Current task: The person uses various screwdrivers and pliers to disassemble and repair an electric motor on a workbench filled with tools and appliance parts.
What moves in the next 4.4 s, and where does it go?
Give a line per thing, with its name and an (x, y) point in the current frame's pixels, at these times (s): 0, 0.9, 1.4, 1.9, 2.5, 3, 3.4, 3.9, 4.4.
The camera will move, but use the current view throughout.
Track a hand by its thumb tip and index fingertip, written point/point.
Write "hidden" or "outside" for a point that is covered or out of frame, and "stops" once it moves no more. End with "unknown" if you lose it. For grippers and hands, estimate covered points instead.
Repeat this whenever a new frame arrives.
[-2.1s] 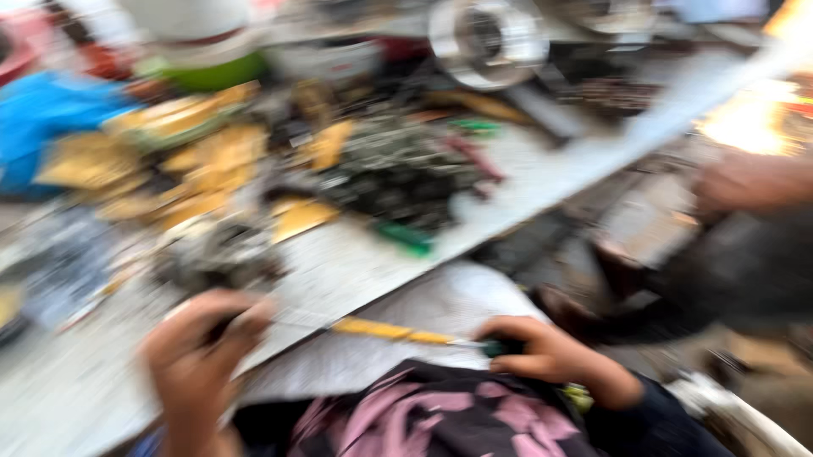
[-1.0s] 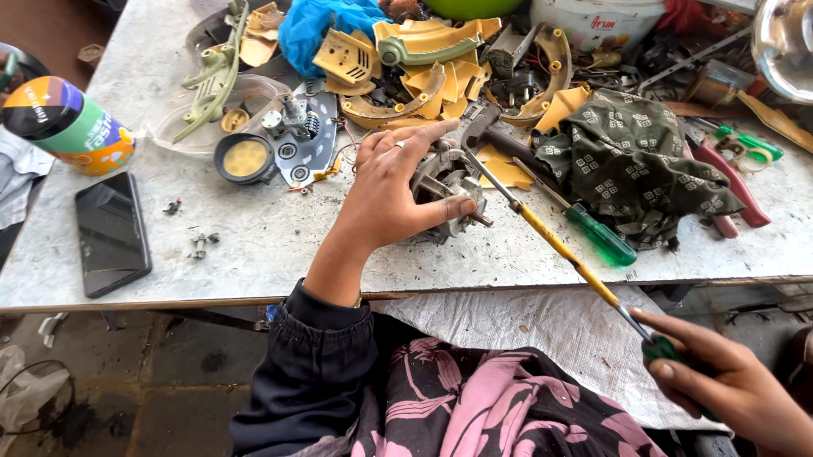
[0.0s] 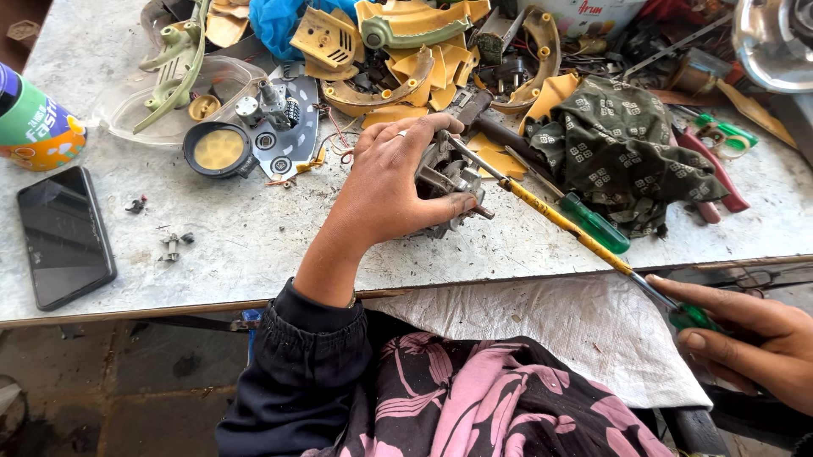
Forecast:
long screwdriver with yellow-wrapped shaft and green handle: (589, 241) (573, 292) (583, 308) (560, 316) (564, 313) (578, 280) (564, 238) (570, 236) (577, 223)
metal electric motor: (432, 184) (443, 165) (443, 165) (443, 165) (443, 165) (443, 165) (427, 174) (425, 172) (418, 175)
left hand: (469, 207)/(454, 122) (461, 214)/(460, 186) (399, 208)/(408, 209) (399, 234)/(402, 227) (403, 238)/(406, 210) (412, 185)/(392, 143) (478, 176)/(440, 99) (471, 176)/(447, 116) (467, 178)/(445, 118)
right hand: (687, 341)/(664, 293) (661, 392)/(643, 341) outside/(728, 351) (687, 411)/(653, 352) (687, 409)/(654, 354) (669, 369)/(647, 329) (651, 332)/(634, 286) (665, 326)/(643, 282) (679, 315)/(652, 264)

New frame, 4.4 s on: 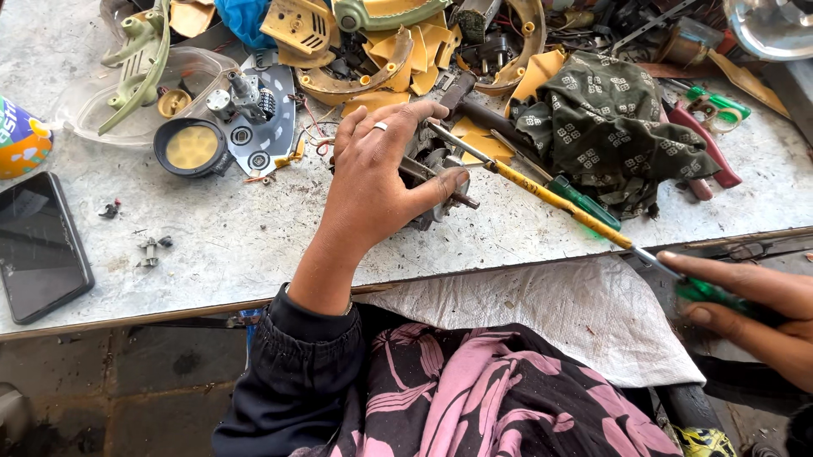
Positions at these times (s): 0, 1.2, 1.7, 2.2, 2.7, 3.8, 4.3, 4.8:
long screwdriver with yellow-wrapped shaft and green handle: (584, 217) (604, 208) (785, 225) (776, 248) (677, 227) (587, 223) (610, 217) (643, 204)
dark green patterned cloth: (610, 129) (610, 129) (662, 109) outside (458, 41) (436, 51) stops
metal electric motor: (414, 175) (421, 175) (416, 145) (416, 145) (416, 145) (427, 171) stops
left hand: (468, 180)/(442, 112) (473, 186)/(402, 60) (646, 173)/(683, 64) outside (367, 114)/(368, 114) (452, 200)/(418, 96) (481, 191)/(418, 105) (477, 186)/(441, 109)
right hand: (694, 314)/(665, 260) (721, 327)/(720, 249) (777, 337)/(769, 301) (771, 351)/(752, 315) (711, 340)/(702, 302) (685, 324)/(668, 280) (731, 321)/(703, 272) (774, 300)/(758, 251)

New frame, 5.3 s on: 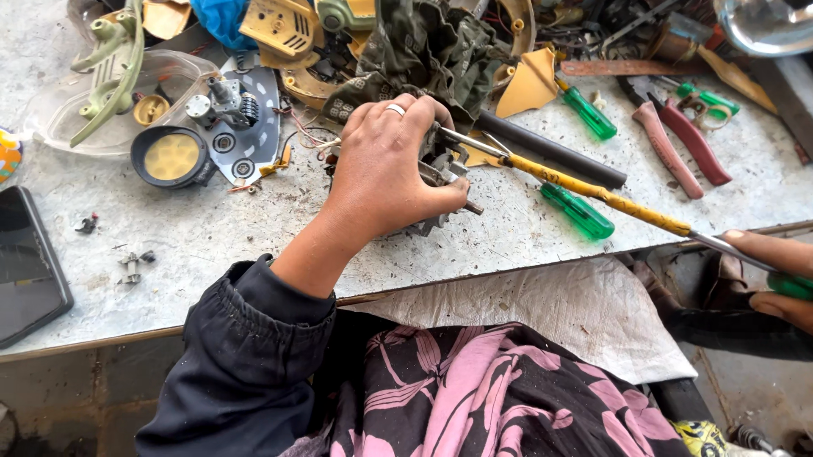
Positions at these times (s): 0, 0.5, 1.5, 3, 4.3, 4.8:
long screwdriver with yellow-wrapped shaft and green handle: (622, 203) (611, 213) (625, 212) (634, 209) (638, 203) (641, 192)
right hand: (750, 301)/(732, 246) (737, 315)/(714, 252) (741, 313)/(726, 255) (755, 305)/(732, 257) (759, 297)/(729, 249) (750, 280)/(729, 228)

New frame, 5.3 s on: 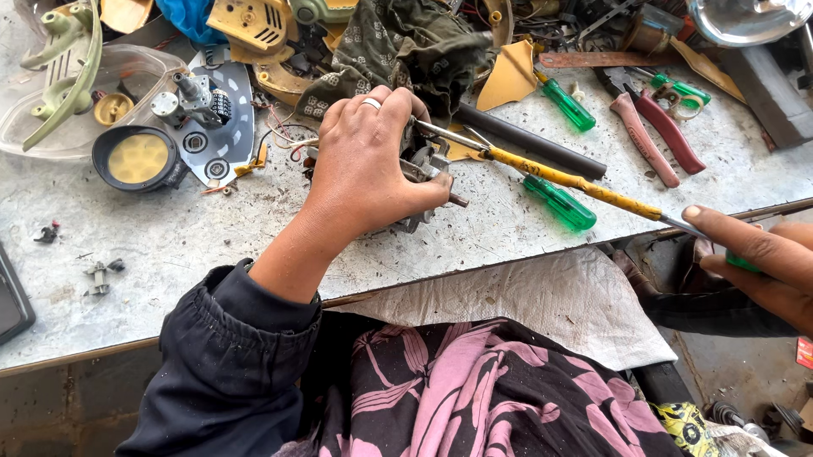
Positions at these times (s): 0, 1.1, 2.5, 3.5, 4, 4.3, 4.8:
long screwdriver with yellow-wrapped shaft and green handle: (601, 193) (591, 204) (551, 232) (539, 243) (533, 251) (540, 230) (546, 242)
dark green patterned cloth: (404, 48) (404, 48) (403, 43) (423, 110) (412, 106) (414, 106) (422, 94)
metal electric motor: (394, 175) (403, 167) (418, 158) (433, 168) (440, 173) (448, 166) (428, 170)
left hand: (442, 182)/(417, 115) (451, 181)/(428, 117) outside/(272, 12) (423, 192)/(400, 100) (413, 120)/(419, 59) (432, 125)/(440, 88) (461, 205)/(422, 125)
right hand: (710, 273)/(687, 215) (694, 300)/(677, 233) (601, 316)/(586, 283) (607, 330)/(590, 295) (609, 340)/(590, 300) (610, 329)/(589, 291) (625, 341)/(608, 298)

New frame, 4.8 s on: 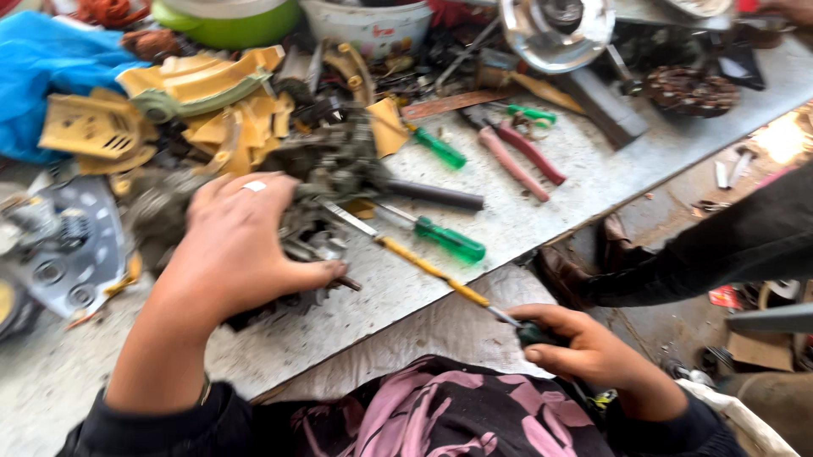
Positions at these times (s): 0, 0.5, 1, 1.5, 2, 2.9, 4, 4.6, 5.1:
long screwdriver with yellow-wrapped shaft and green handle: (445, 278) (462, 285) (461, 282) (465, 278) (470, 278) (477, 272) (473, 248) (453, 170) (460, 184)
dark green patterned cloth: (273, 178) (260, 196) (275, 193) (275, 192) (278, 197) (275, 200) (275, 199) (250, 200) (239, 200)
metal electric motor: (292, 251) (279, 269) (286, 268) (287, 267) (290, 269) (289, 271) (290, 261) (276, 261) (276, 263)
left hand: (337, 276)/(286, 204) (335, 277)/(281, 194) (336, 276)/(281, 211) (336, 277)/(282, 215) (339, 277)/(284, 215) (337, 276)/(285, 220) (336, 257)/(285, 207) (329, 244)/(260, 205) (327, 254)/(260, 213)
right hand: (531, 356)/(509, 317) (546, 362)/(526, 321) (541, 356)/(522, 313) (547, 354)/(530, 312) (550, 355)/(530, 307) (564, 349)/(537, 303) (583, 311)/(543, 267) (502, 208)/(499, 175) (440, 239)/(444, 222)

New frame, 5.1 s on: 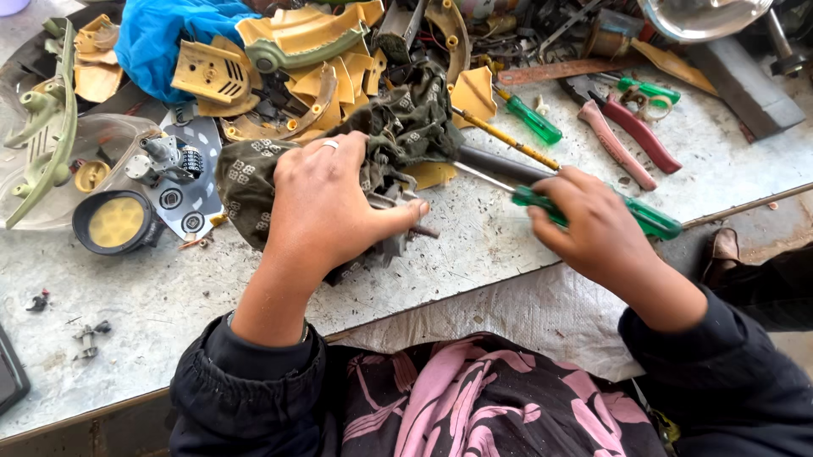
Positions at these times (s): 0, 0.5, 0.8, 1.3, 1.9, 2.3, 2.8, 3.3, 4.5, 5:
dark green patterned cloth: (349, 146) (390, 121) (390, 121) (390, 121) (390, 121) (390, 121) (390, 121) (390, 121) (340, 157) (340, 152)
short green-handled screwdriver with bare steel shaft: (525, 196) (474, 219) (476, 218) (487, 227) (496, 215) (489, 225) (491, 223) (493, 220) (492, 232) (488, 225)
metal electric motor: (371, 213) (390, 203) (389, 196) (389, 202) (383, 205) (382, 206) (385, 207) (386, 208) (371, 226) (380, 225)
left hand: (419, 211)/(358, 164) (379, 185)/(378, 163) (367, 170)/(373, 167) (384, 188)/(391, 156) (376, 180)/(379, 159) (374, 181)/(376, 165) (366, 169)/(371, 160) (376, 186)/(379, 169) (375, 168)/(370, 144) (414, 194)/(367, 135)
right hand: (532, 212)/(538, 194) (486, 244)/(479, 217) (491, 239)/(481, 217) (494, 241)/(477, 230) (500, 241)/(504, 210) (491, 254)/(490, 213) (497, 249)/(490, 206) (494, 244)/(499, 203) (499, 253)/(485, 213) (499, 241)/(479, 205)

